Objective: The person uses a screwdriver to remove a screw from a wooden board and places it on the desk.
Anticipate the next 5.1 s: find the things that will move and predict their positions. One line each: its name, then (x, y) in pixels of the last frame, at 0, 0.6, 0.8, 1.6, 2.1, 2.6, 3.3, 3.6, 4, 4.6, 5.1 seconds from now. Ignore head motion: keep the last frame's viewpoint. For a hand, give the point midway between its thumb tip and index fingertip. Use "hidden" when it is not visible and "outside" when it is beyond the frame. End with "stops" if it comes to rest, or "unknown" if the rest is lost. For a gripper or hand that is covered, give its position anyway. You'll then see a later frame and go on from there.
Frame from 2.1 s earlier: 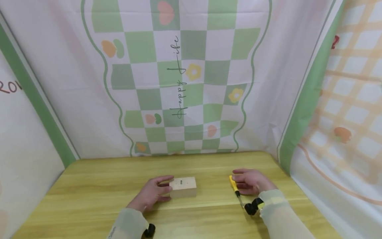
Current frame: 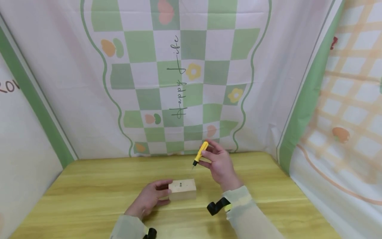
yellow-handled screwdriver: (199, 157) (187, 165) (186, 166) (180, 168) stops
right hand: (211, 145) (197, 154) (195, 155) (184, 157) (185, 159) (183, 161) (184, 164) (186, 163) (186, 162) (185, 165) (182, 162)

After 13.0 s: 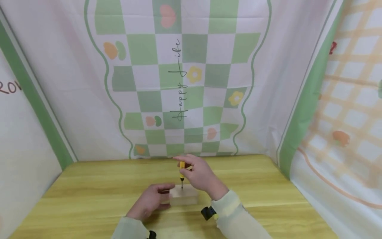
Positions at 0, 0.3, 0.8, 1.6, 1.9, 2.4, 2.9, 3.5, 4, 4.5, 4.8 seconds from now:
yellow-handled screwdriver: (182, 173) (183, 170) (183, 167) (181, 173) (183, 169) (182, 167) (180, 173) (185, 169) (185, 165) (181, 173) (183, 172)

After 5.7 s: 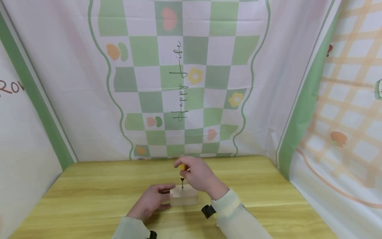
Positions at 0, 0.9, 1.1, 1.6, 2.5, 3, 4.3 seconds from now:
right hand: (185, 169) (186, 169) (184, 166) (187, 162) (185, 163) (189, 162) (186, 162)

